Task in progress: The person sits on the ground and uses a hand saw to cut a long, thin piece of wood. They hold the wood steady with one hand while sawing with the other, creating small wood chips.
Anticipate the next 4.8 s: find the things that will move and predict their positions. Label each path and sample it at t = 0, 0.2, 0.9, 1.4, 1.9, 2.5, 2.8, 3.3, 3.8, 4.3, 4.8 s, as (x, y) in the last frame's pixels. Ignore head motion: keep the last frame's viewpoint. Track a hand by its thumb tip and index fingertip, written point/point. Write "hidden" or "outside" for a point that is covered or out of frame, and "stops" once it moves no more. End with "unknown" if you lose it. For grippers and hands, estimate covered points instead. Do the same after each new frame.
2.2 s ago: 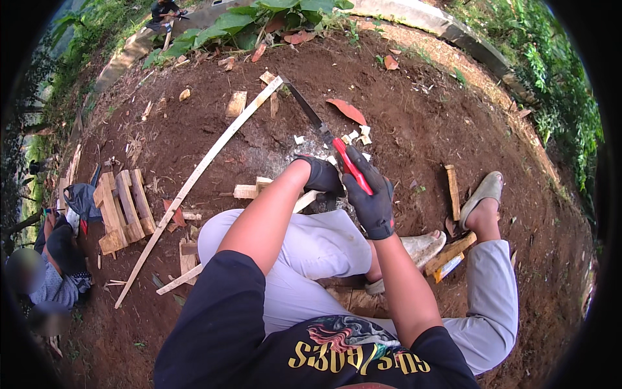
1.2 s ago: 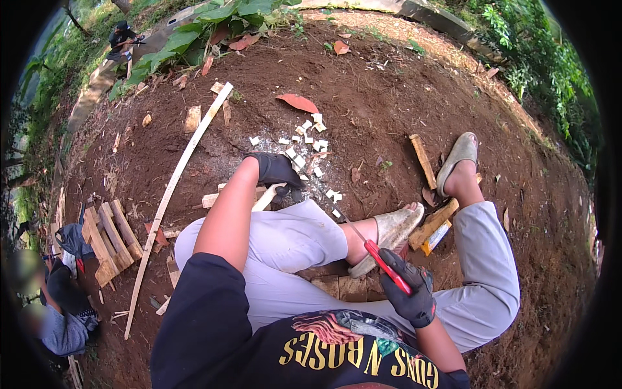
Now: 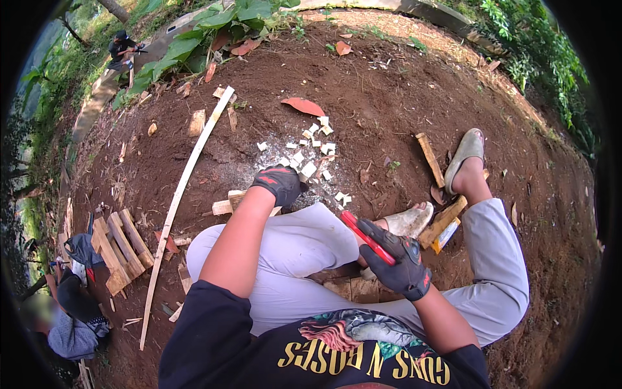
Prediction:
hand saw with red handle: (335, 203) (367, 233) (446, 305) outside (549, 272) (324, 97) (152, 92) (163, 150) (183, 154) (188, 161) (204, 163)
shorter thin wood strip: (304, 173) (309, 173) (302, 162) (200, 294) (217, 270) (217, 270) (217, 270) (217, 270) (217, 270) (217, 270) (248, 266)
left hand: (301, 188)/(296, 186) (307, 188)/(298, 179) (308, 173)/(301, 161) (308, 176)/(290, 155) (225, 277)/(202, 275) (233, 283)/(215, 291) (234, 282)/(216, 287) (238, 283)/(217, 289) (235, 282)/(216, 288) (229, 289)/(212, 297) (252, 259)/(243, 256)
right hand: (364, 253)/(361, 224) (394, 290)/(393, 266) (391, 266)/(395, 236) (479, 313)/(498, 288) (539, 288)/(554, 267) (418, 114)/(390, 92) (244, 72)/(230, 76) (261, 130)/(254, 134) (274, 145)/(267, 145) (270, 149)/(265, 151) (269, 161)/(271, 160)

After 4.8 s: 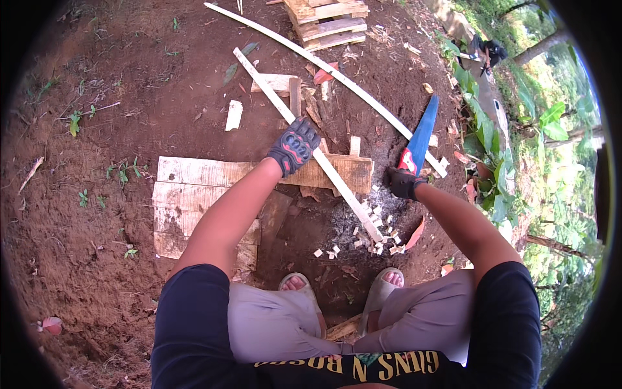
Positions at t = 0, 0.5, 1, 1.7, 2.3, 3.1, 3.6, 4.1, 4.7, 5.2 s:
hand saw with red handle: (420, 139) (451, 146) (438, 154) (438, 154) (438, 154) (438, 154) (438, 154) (438, 154) (474, 147) (437, 149)
shorter thin wood strip: (306, 141) (310, 178) (315, 187) (301, 162) (299, 202) (329, 197) (322, 203) (323, 208) (334, 202) (332, 203)
thick wooden support block: (326, 173) (326, 173) (346, 164) (353, 173) (359, 187) (357, 173) stops
left hand: (311, 146)/(315, 137) (313, 182)/(305, 176) (320, 191)/(312, 182) (306, 166)/(300, 158) (303, 206)/(297, 199) (328, 208)/(327, 190) (324, 214)/(319, 189) (401, 177)/(385, 140) stops
right hand: (389, 180)/(388, 181) (428, 181)/(425, 179) (384, 174)/(393, 166) (391, 172)/(401, 170) (393, 158)/(399, 157) (429, 134)/(423, 131) (412, 143)/(415, 144) (405, 154)/(414, 150) (461, 225)/(477, 195) (443, 215)/(447, 190)

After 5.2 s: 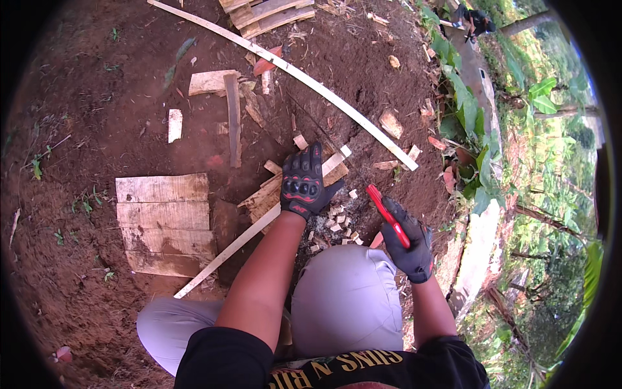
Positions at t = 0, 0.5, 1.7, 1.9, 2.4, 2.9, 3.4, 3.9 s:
hand saw with red handle: (356, 170) (358, 168) (377, 181) (372, 182) (370, 195) (361, 178) (371, 160) (354, 163)
shorter thin wood strip: (262, 222) (263, 219) (265, 216) (264, 215) (252, 216) (242, 203) (244, 203) (247, 201)
left hand: (339, 182)/(316, 144) (335, 168)/(303, 134) (329, 157)/(303, 132) (328, 155)/(304, 130) (324, 168)/(312, 132) (314, 160)/(298, 117) (317, 148)/(296, 121) (317, 147)/(310, 131)
right hand: (384, 228)/(387, 202) (394, 217)/(395, 192) (420, 242)/(420, 221) (414, 243)/(414, 223) (412, 244)/(413, 227) (400, 233)/(402, 214) (428, 236)/(428, 216) (408, 251)/(409, 227)

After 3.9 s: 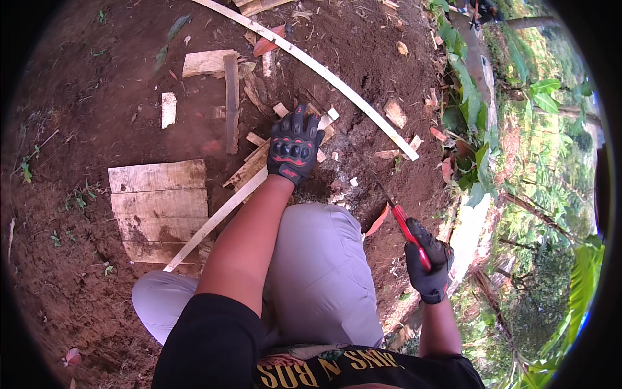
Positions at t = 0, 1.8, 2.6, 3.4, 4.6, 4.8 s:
hand saw with red handle: (374, 181) (370, 153) (362, 144) (356, 145) (392, 183) (373, 166)
shorter thin wood strip: (248, 188) (245, 193) (238, 182) (236, 179) (240, 177) (237, 181)
left hand: (321, 134)/(313, 117) (319, 130)/(308, 115) (330, 141)/(323, 123) (328, 142)/(321, 121) (335, 135)/(330, 113) (327, 139)/(327, 116)
right hand: (408, 247)/(411, 225) (404, 205)/(402, 184) (392, 195)/(393, 174) (383, 202)/(386, 179) (384, 244)/(403, 216) (367, 229)/(386, 195)

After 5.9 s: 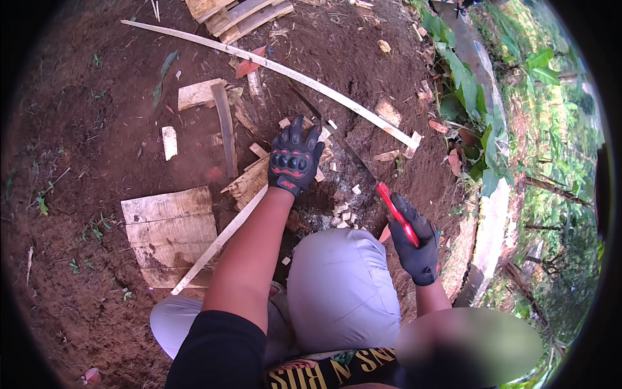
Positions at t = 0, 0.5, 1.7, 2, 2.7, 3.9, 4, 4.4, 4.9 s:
hand saw with red handle: (362, 165) (360, 168) (371, 182) (394, 209) (336, 135) (356, 156) (355, 156) (362, 172) (372, 185)
left hand: (320, 146)/(314, 126) (313, 142)/(302, 127) (317, 142)/(303, 126) (317, 141)/(303, 128) (337, 155)/(315, 128) stops
right hand: (393, 227)/(395, 201) (382, 225)/(386, 199) (401, 244)/(402, 219) (433, 285)/(437, 264) (371, 188)/(371, 163) (389, 212)/(388, 183) (387, 218)/(386, 190) (392, 233)/(392, 205) (394, 238)/(396, 214)

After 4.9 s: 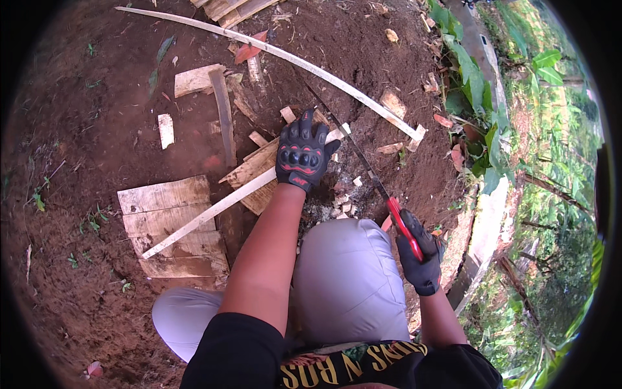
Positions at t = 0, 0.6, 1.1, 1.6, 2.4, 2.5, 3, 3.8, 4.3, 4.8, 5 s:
hand saw with red handle: (375, 180) (367, 169) (380, 175) (363, 147) (381, 159) (368, 152) (339, 158) (329, 193) (309, 193) (335, 159) (332, 169)
shorter thin wood strip: (244, 191) (266, 201) (247, 191) (252, 198) (254, 205) (262, 208) (249, 197) (314, 125) (267, 184) (277, 173) (272, 174)
left hand: (335, 145)/(320, 128) (328, 129)/(309, 120) (328, 132)/(312, 117) (332, 128)/(313, 115) (334, 124)/(315, 113) (333, 124)/(314, 113) (320, 134)/(303, 120) (303, 143)/(290, 126) (298, 130)/(284, 119) (306, 107)/(301, 116) (299, 109)/(296, 119)
right hand: (395, 235)/(398, 211) (386, 232)/(389, 209) (403, 239)/(409, 212) (393, 212)/(393, 184) (418, 219)/(419, 190) (408, 209)/(407, 178) (375, 213)/(369, 171) (340, 269)/(339, 238) (306, 277)/(308, 256) (342, 237)/(349, 199) (345, 254)/(350, 217)

